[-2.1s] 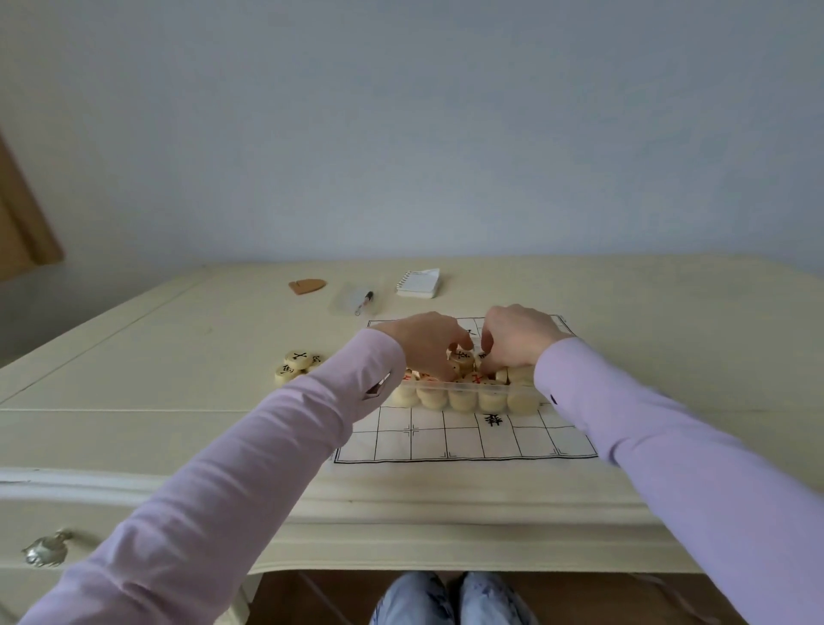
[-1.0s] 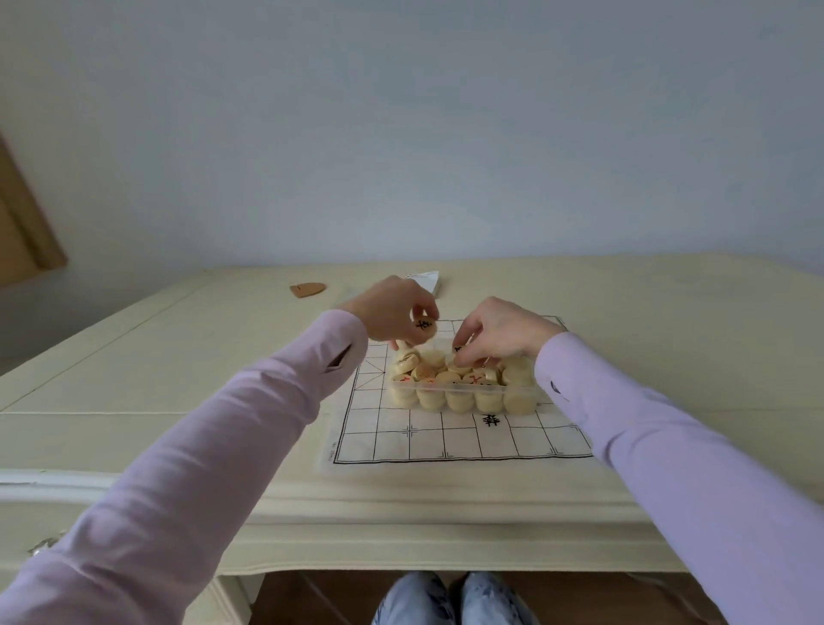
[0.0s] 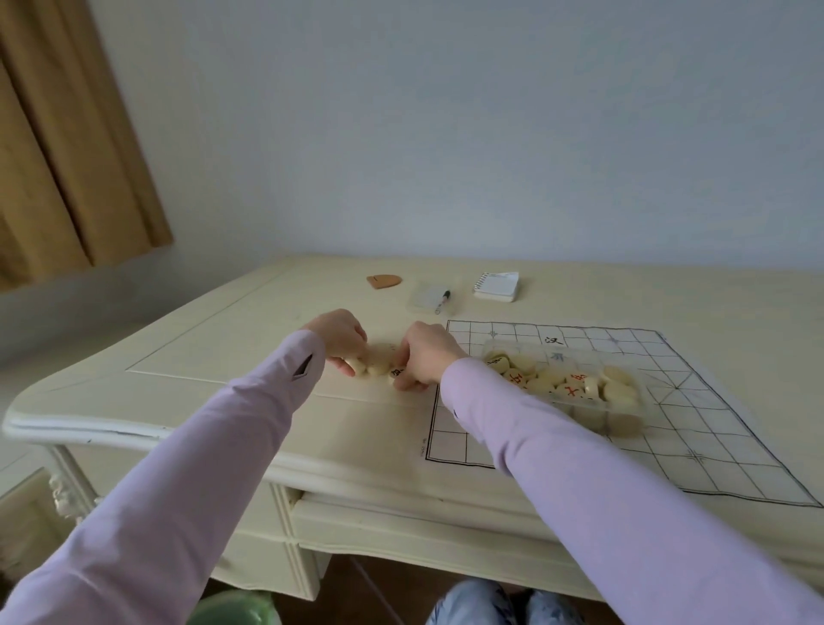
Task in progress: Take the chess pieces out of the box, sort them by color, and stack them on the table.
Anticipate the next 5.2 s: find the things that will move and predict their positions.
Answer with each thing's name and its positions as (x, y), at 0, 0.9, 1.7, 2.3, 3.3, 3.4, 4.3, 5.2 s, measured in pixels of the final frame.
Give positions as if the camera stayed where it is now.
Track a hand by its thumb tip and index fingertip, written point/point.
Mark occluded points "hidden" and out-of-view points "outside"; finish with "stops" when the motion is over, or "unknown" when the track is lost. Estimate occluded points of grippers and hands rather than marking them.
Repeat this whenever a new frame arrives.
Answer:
clear plastic box: (564, 392) (564, 392) (564, 392) (564, 392) (564, 392) (564, 392) (591, 408) (560, 401)
cream chess piece with black character: hidden hidden hidden (584, 377) (582, 393) (581, 394) (583, 401) (448, 342)
cream chess piece with black character: hidden hidden hidden hidden hidden hidden (511, 348) (381, 327)
left hand: (371, 356)/(369, 349) (366, 371)/(361, 358) (547, 379)/(570, 375) (544, 350)/(569, 355) (539, 384)/(566, 390) (543, 388)/(566, 395) (519, 340)/(516, 345) (375, 321)/(382, 322)
right hand: (401, 385)/(400, 365) (507, 349)/(502, 330) (591, 390)/(575, 384) (572, 370)/(580, 373) (591, 387)/(566, 380) (590, 389)/(567, 383) (583, 409)/(563, 403) (441, 328)/(450, 330)

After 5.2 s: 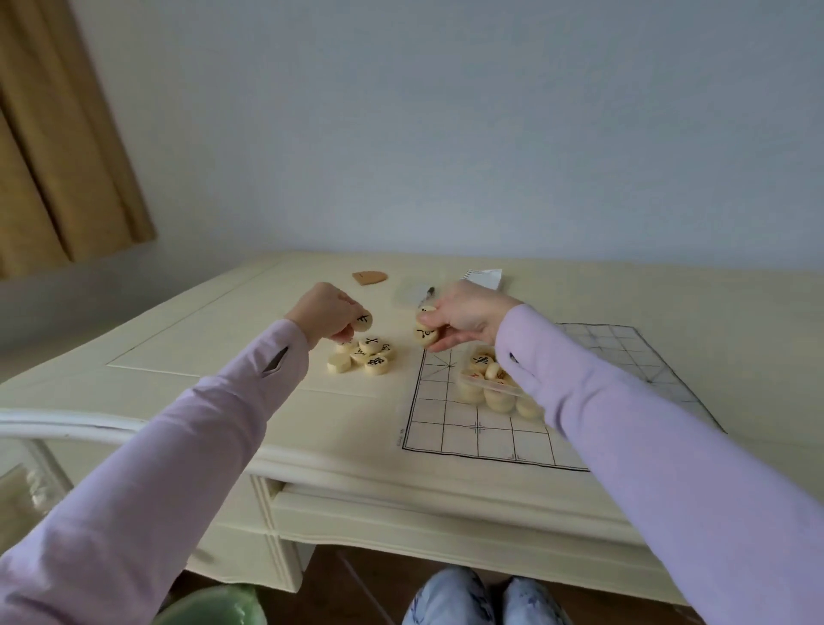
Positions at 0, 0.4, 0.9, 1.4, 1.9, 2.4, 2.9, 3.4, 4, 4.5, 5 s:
cream chess piece with black character: (426, 335) (361, 348) (358, 361) (361, 365) (361, 365) (361, 365) (361, 365) (361, 365) (361, 365) hidden hidden
cream chess piece with black character: (362, 321) (329, 345) (326, 350) (356, 352) (356, 352) (356, 352) (356, 352) (356, 352) (356, 352) (356, 352) hidden
cream chess piece with black character: (427, 311) (358, 324) (358, 357) (359, 390) stops
cream chess piece with black character: hidden hidden hidden hidden (595, 380) (596, 372) (598, 363) (582, 363) (571, 358) (551, 353) (537, 347)
left hand: (356, 316)/(362, 316) (322, 340)/(324, 346) (327, 341)/(332, 343) (388, 313)/(391, 306) (511, 358)/(515, 345) (585, 384)/(556, 393) (589, 399)/(575, 387) (518, 362)/(542, 373) (534, 385)/(539, 372) (549, 345)/(540, 321) (492, 357)/(485, 351)
right hand: (420, 322)/(428, 324) (349, 332)/(365, 338) (348, 352)/(350, 341) (418, 308)/(417, 306) (564, 373)/(549, 360) (600, 373)/(584, 376) (594, 373)/(591, 355) (598, 373)/(572, 347) (575, 359)/(565, 350) (552, 348)/(541, 349) (520, 338)/(523, 343)

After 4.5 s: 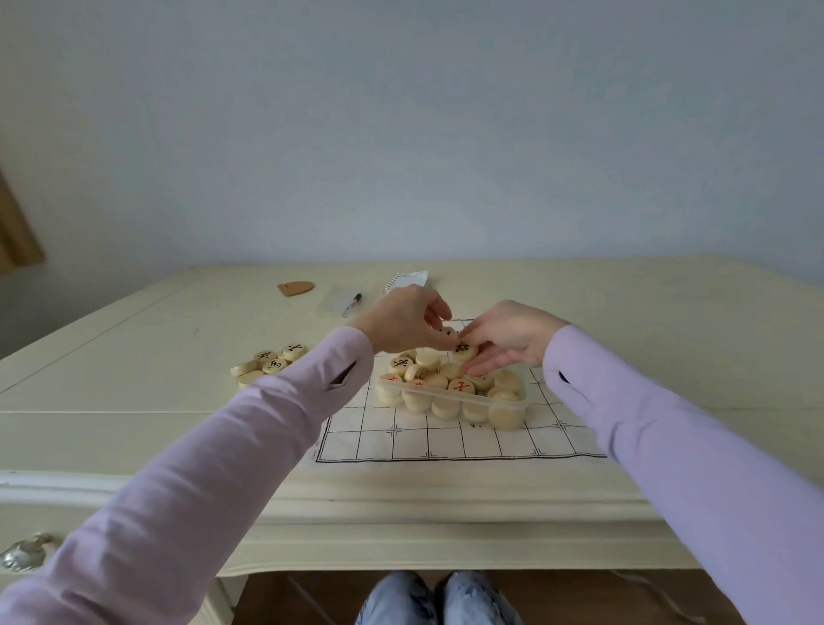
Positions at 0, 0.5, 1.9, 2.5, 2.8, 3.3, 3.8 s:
cream chess piece with black character: (463, 349) (449, 345) (290, 386) hidden hidden hidden hidden
cream chess piece with black character: (403, 363) (397, 363) (217, 407) hidden hidden hidden hidden
left hand: (458, 342)/(451, 320) (409, 359)/(404, 353) (227, 406)/(212, 408) (291, 403)/(255, 366) (275, 390)/(249, 356) (284, 369)/(293, 349) (279, 374)/(278, 363)
right hand: (463, 345)/(455, 346) (432, 338)/(437, 342) (267, 381)/(291, 371) (290, 401)/(296, 385) (289, 382)/(284, 373) (315, 369)/(292, 367) (309, 372)/(294, 362)

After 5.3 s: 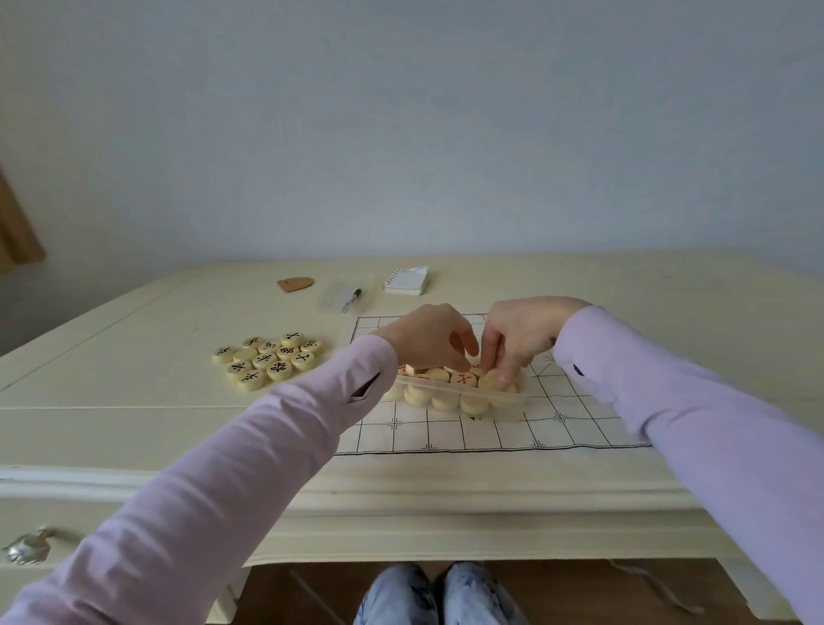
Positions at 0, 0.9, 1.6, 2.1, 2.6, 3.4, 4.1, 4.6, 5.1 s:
cream chess piece with red character: hidden hidden hidden (499, 387) (512, 377) (507, 355) (505, 379) stops
cream chess piece with black character: hidden hidden hidden hidden hidden (457, 344) (431, 348) (432, 341) (352, 314)
cream chess piece with black character: hidden (454, 371) (454, 371) (454, 371) (454, 371) (454, 371) (448, 365) (453, 365) (410, 334)
left hand: (467, 363)/(478, 353) (427, 344)/(451, 350) (461, 370)/(468, 361) (459, 379)/(470, 361) (500, 386)/(508, 382) (468, 346)/(448, 341) (439, 363)/(446, 357) (438, 340)/(427, 342) (360, 310)/(356, 310)
right hand: (494, 390)/(479, 376) (496, 404)/(491, 386) (488, 372)/(483, 354) (507, 373)/(489, 376) (513, 376)/(503, 365) (499, 344)/(492, 352) (430, 382)/(453, 373) (457, 393)/(441, 354) (412, 340)/(407, 336)

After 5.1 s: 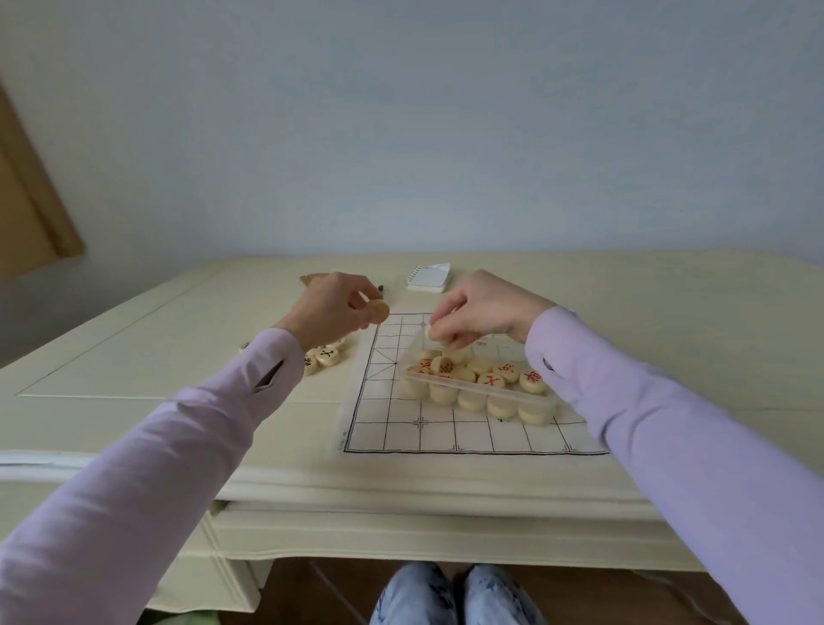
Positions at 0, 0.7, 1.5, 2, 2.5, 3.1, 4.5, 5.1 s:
cream chess piece with black character: (377, 311) (276, 349) hidden hidden hidden hidden hidden hidden
cream chess piece with black character: (436, 332) (295, 361) hidden hidden hidden hidden hidden hidden
left hand: (385, 307)/(381, 306) (277, 352)/(270, 351) (430, 346)/(433, 331) (446, 335)/(455, 337) (466, 373)/(467, 360) (470, 372)/(468, 359) (463, 356)/(453, 355) (434, 343)/(455, 361)
right hand: (438, 339)/(433, 334) (300, 373)/(291, 358) (459, 350)/(458, 342) (484, 369)/(473, 351) (477, 372)/(473, 365) (480, 381)/(478, 368) (469, 361)/(463, 351) (493, 377)/(475, 369)

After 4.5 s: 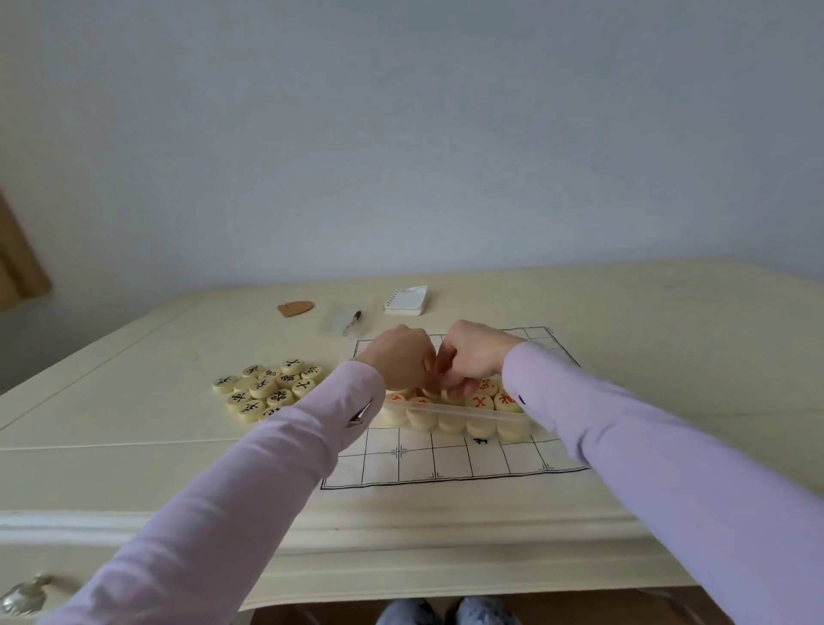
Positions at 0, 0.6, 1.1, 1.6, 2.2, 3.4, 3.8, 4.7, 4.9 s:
cream chess piece with red character: hidden (453, 403) (449, 393) (453, 380) (457, 379) (456, 377) (456, 377) hidden hidden
left hand: (440, 380)/(430, 379) (409, 369)/(432, 385) (400, 372)/(414, 365) (421, 367)/(411, 371) (425, 393)/(415, 385) (456, 405)/(442, 393) (451, 402)/(451, 370) (454, 395)/(463, 387) (453, 392)/(461, 385)
right hand: (445, 385)/(439, 375) (469, 400)/(451, 393) (447, 412)/(435, 385) (439, 359)/(428, 356) (456, 365)/(455, 364) (481, 430)/(481, 410) (489, 417)/(483, 395) (499, 398)/(471, 385) (490, 394)/(477, 383)

